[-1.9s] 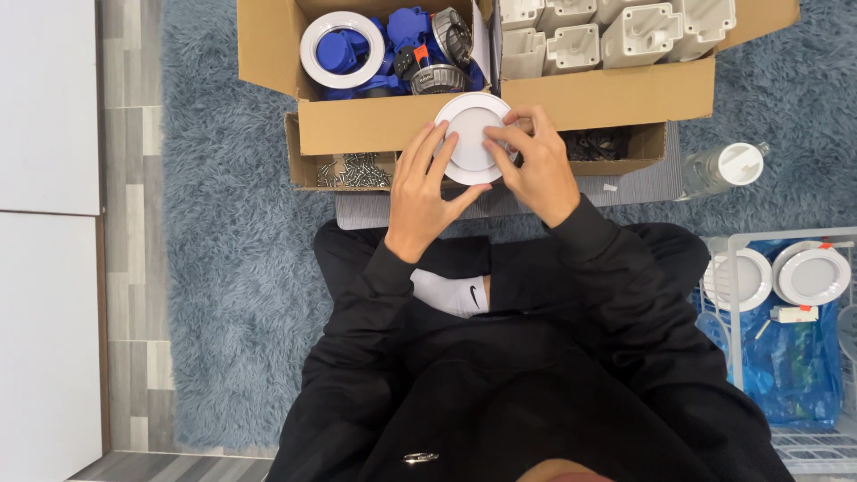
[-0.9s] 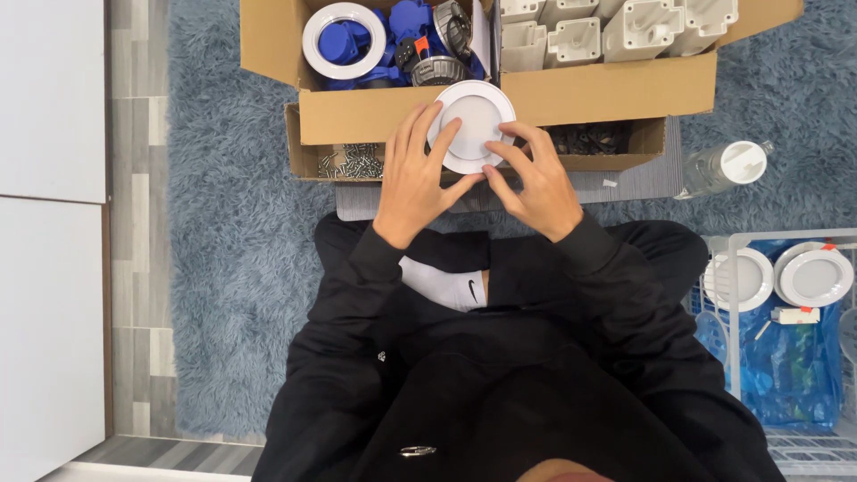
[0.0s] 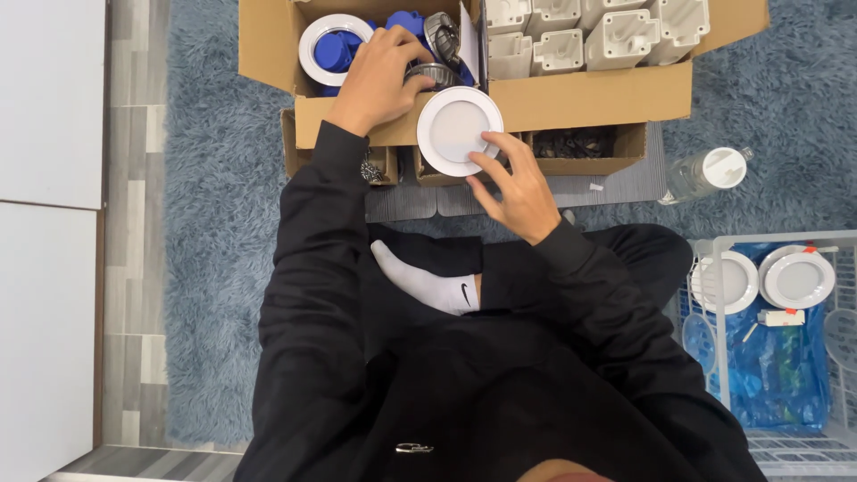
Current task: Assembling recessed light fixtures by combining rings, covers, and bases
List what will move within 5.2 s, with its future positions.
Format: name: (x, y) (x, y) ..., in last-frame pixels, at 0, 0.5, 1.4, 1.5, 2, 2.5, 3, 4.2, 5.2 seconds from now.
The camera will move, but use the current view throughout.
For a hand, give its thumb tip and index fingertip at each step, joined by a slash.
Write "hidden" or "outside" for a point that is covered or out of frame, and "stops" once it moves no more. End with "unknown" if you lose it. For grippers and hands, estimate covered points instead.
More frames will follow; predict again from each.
white trim ring: (459, 131) (460, 135) (456, 133) (456, 133) (456, 133) (456, 133) (458, 128) (485, 175) (483, 301)
gray metal light base with orange clips: (428, 76) (397, 35) (463, 209) (471, 205) (463, 140) (461, 130) (460, 129) (465, 181) (468, 300)
left hand: (427, 80)/(425, 65) (375, 39)/(375, 12) (433, 211)/(441, 189) (445, 207)/(450, 182) (452, 145)/(444, 118) (449, 129)/(442, 111) (448, 129)/(442, 111) (488, 210)/(470, 145) (486, 334)/(477, 269)
right hand: (473, 177)/(472, 153) (473, 181)/(471, 156) (486, 223)/(488, 182) (482, 221)/(494, 178) (486, 142)/(486, 116) (480, 131)/(480, 109) (478, 133)/(481, 109) (485, 215)/(510, 137) (476, 352)/(481, 251)

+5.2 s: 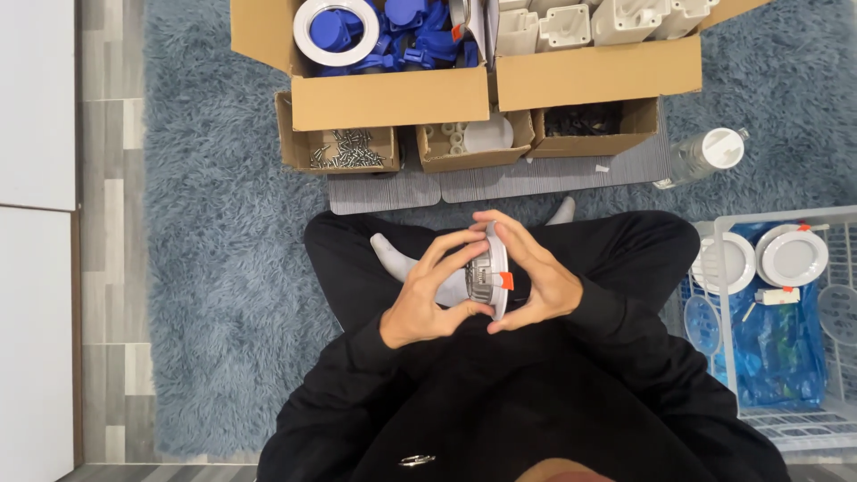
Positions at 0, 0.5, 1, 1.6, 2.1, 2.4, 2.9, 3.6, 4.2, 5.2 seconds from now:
white trim ring: (498, 272) (509, 292) (523, 292) (524, 277) (523, 277) (517, 272) (523, 265) (498, 276) (550, 283) (640, 281)
white diffuser disc: hidden hidden hidden hidden hidden hidden hidden (484, 280) (517, 290) (679, 295)
gray metal light base with orange clips: (481, 274) (491, 291) (505, 293) (505, 281) (503, 282) (498, 276) (504, 263) (457, 269) hidden (623, 283)
left hand: (499, 309)/(489, 242) (511, 323)/(502, 254) (521, 323)/(513, 256) (523, 312)/(515, 247) (521, 315)/(514, 251) (514, 306)/(505, 239) (514, 301)/(502, 237) (473, 268)/(480, 245) (520, 281)/(527, 252) (581, 296)/(588, 257)
right hand: (488, 330)/(493, 222) (493, 346)/(504, 243) (514, 338)/(515, 240) (516, 310)/(513, 215) (516, 307)/(512, 220) (505, 302)/(507, 216) (505, 300)/(523, 214) (514, 266)/(501, 231) (563, 280)/(549, 268) (654, 273)/(644, 275)

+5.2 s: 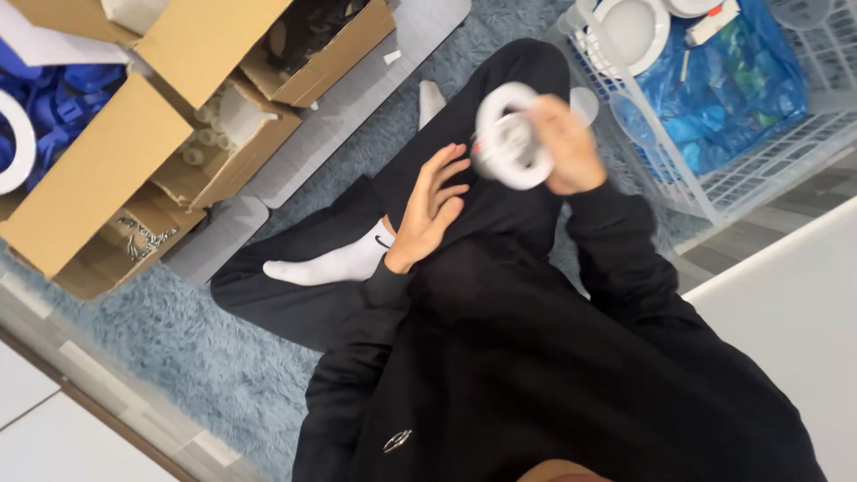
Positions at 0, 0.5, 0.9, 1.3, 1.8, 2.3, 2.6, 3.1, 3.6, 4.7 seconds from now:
white trim ring: (516, 135) (410, 193) (345, 205) (342, 168) (360, 224) (149, 162) (150, 108) (150, 85) (152, 92) (159, 114)
white diffuser disc: (583, 106) (583, 106) (583, 106) (588, 92) (597, 73) (349, 73) (163, 73) (157, 74) (158, 87) (187, 108)
gray metal light base with orange clips: (506, 143) (411, 191) (346, 199) (337, 155) (320, 157) (320, 157) (320, 157) (320, 157) (320, 157) (371, 136)
left hand: (460, 198)/(449, 146) (399, 199)/(383, 175) (348, 218)/(331, 165) (344, 186)/(360, 157) (359, 230)/(371, 204) (233, 177)/(217, 157) (218, 137)/(195, 135) (224, 122)/(129, 106) (224, 129)/(132, 111) (374, 145)/(363, 138)
right hand: (531, 112)/(524, 119) (527, 108)/(511, 90) (568, 101)/(564, 97) (572, 110)/(567, 93) (603, 94)/(606, 71) (376, 51)/outside (178, 44)/(161, 8) (166, 53)/(142, 20) (173, 72)/(158, 61) (281, 140)/(257, 123)

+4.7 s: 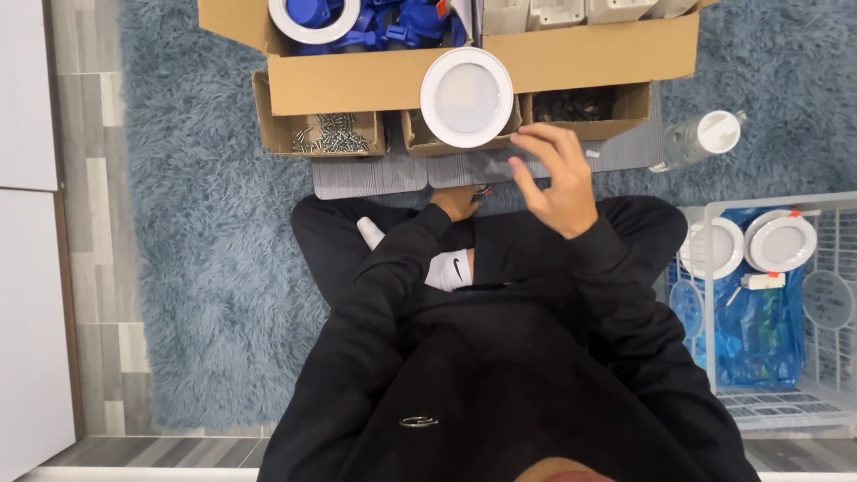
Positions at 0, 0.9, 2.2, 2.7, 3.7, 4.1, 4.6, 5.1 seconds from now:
white trim ring: (466, 96) (466, 96) (466, 96) (466, 96) (461, 85) (466, 84) (503, 234) (501, 278)
gray metal light base with orange clips: (478, 194) (480, 241) (472, 83) (464, 83) (462, 84) (463, 84) (483, 223) (483, 265)
left hand: (483, 201)/(475, 191) (475, 245)/(472, 234) (456, 96)/(445, 67) (446, 88)/(437, 65) (472, 115)/(463, 43) (471, 117)/(465, 47) (499, 260)/(491, 187) (497, 298)/(491, 235)
right hand: (511, 158)/(511, 139) (482, 249)/(478, 223) (488, 77)/(493, 53) (474, 73)/(480, 53) (474, 75)/(482, 59) (473, 80)/(483, 58) (478, 284)/(503, 168) (485, 319)/(494, 208)

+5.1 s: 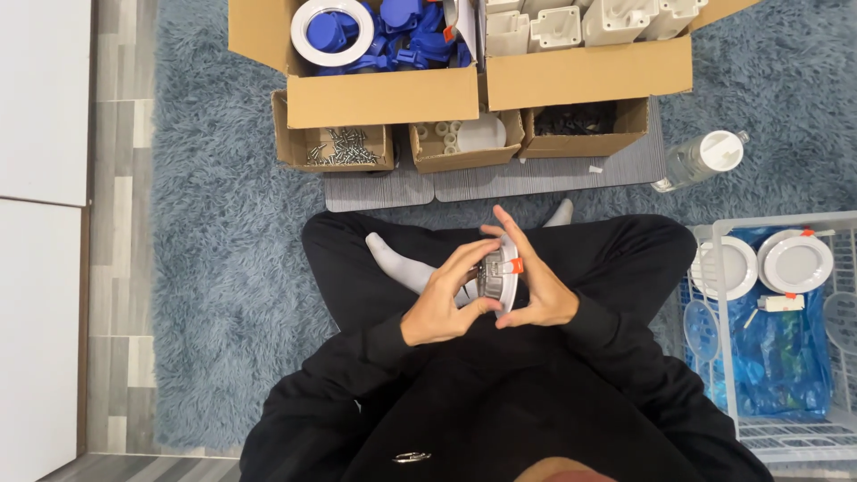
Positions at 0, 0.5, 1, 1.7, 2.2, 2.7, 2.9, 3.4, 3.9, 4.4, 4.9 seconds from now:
white trim ring: (509, 277) (507, 273) (542, 280) (573, 284) (805, 286) (764, 274) (742, 265) (724, 251) stops
white diffuser disc: hidden hidden hidden (575, 286) (816, 279) (764, 274) (742, 265) (724, 251) stops
gray metal light base with orange clips: (491, 276) (484, 272) (515, 279) (530, 277) hidden hidden hidden hidden hidden hidden hidden
white trim ring: (332, 32) (332, 32) (332, 32) (332, 32) (332, 32) (332, 32) (332, 32) (332, 32) (332, 32) (324, 20) (323, 4)
left hand: (505, 305)/(499, 244) (497, 292)/(494, 240) (532, 311)/(520, 245) (534, 281)/(547, 255) (521, 297)/(528, 272) (440, 257)/(440, 229) (443, 260)/(443, 233) (443, 262)/(445, 238) (419, 126)/(418, 112) (353, 40)/(330, 27) (327, 29)/(323, 30)
right hand: (494, 327)/(502, 219) (485, 320)/(505, 218) (525, 299)/(535, 216) (564, 273)/(555, 250) (774, 318)/(791, 303) (781, 290)/(795, 277) (764, 280)/(771, 270) (766, 270)/(782, 274) (673, 206)/(684, 194) (598, 205)/(602, 201) (447, 158)/(449, 134)

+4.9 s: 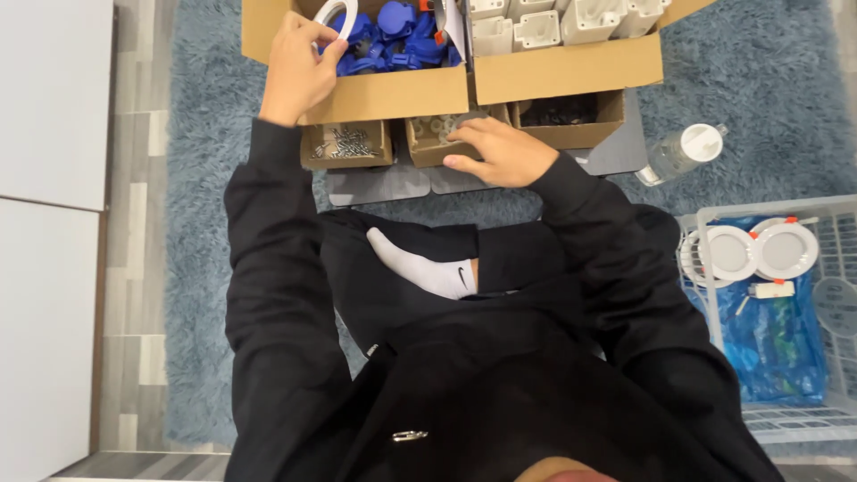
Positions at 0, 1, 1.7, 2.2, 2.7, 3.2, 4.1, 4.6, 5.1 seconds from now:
white trim ring: (335, 23) (428, 96) (447, 98) (449, 94) (458, 100) (462, 97) (464, 99) (465, 113) (466, 151)
white diffuser disc: (471, 120) hidden (465, 148) (483, 97) (468, 94) (466, 95) (466, 99) (468, 116) (466, 155)
left hand: (339, 45)/(334, 46) (407, 131)/(384, 81) (430, 138)/(418, 104) (459, 127)/(436, 85) (471, 128)/(439, 83) (471, 126)/(443, 90) (471, 128)/(445, 85) (472, 144)/(444, 99) (475, 180)/(446, 141)
right hand: (453, 163)/(454, 140) (443, 166)/(457, 145) (480, 154)/(464, 151) (502, 94)/(510, 62) (484, 89)/(489, 74) (482, 89)/(487, 72) (474, 98)/(482, 79) (485, 116)/(490, 85) (479, 152)/(497, 104)

